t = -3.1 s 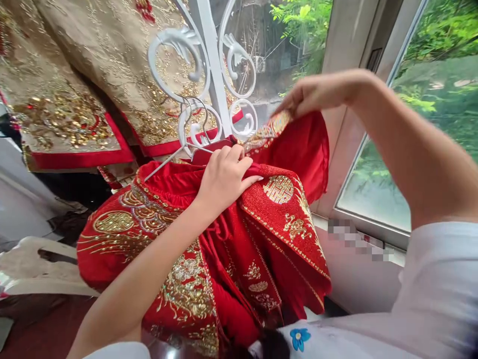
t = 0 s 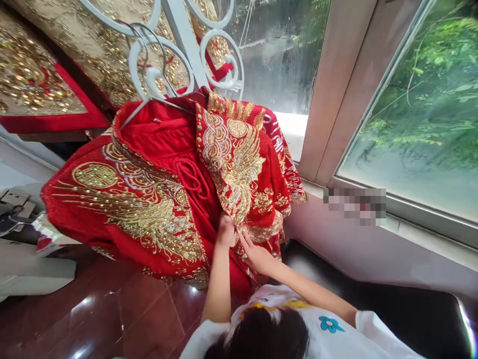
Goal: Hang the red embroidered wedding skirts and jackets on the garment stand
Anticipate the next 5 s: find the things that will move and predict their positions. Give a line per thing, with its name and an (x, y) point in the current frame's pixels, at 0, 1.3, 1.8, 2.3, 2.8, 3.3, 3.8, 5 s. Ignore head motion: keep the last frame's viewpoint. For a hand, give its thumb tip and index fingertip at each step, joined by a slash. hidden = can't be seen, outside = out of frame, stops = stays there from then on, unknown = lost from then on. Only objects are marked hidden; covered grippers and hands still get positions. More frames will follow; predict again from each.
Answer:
red jacket with gold phoenix embroidery: (194, 194) (209, 203) (209, 207) (224, 210) (221, 205) (224, 210) (223, 192) (206, 201)
left hand: (242, 204)/(246, 202) (65, 179)/(60, 166) (84, 193)/(93, 213) (108, 217)/(124, 209) (206, 201)/(189, 199) (213, 173)/(216, 182) (234, 254)/(238, 262) (38, 186)/(67, 190)

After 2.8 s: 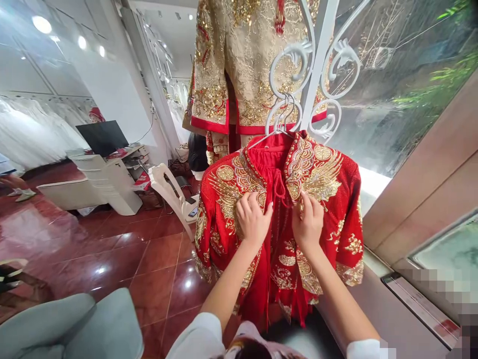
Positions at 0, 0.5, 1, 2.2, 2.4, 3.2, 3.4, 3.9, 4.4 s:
red jacket with gold phoenix embroidery: (278, 214) (280, 218) (273, 207) (268, 205) (268, 205) (268, 208) (272, 212) (271, 210) (272, 205)
left hand: (268, 205)/(258, 197) (286, 187)/(282, 195) (260, 265)/(259, 275) (203, 154)/(206, 160) (210, 187)/(204, 172) (202, 175)/(198, 157) (235, 153)/(233, 152) (236, 159)/(232, 154) (300, 182)/(287, 161)
right hand: (297, 210)/(300, 193) (293, 220)/(290, 211) (319, 258)/(325, 253) (344, 185)/(347, 202) (335, 179)/(341, 172) (280, 178)/(279, 169) (305, 160)/(305, 151) (301, 165)/(298, 155) (363, 186)/(366, 204)

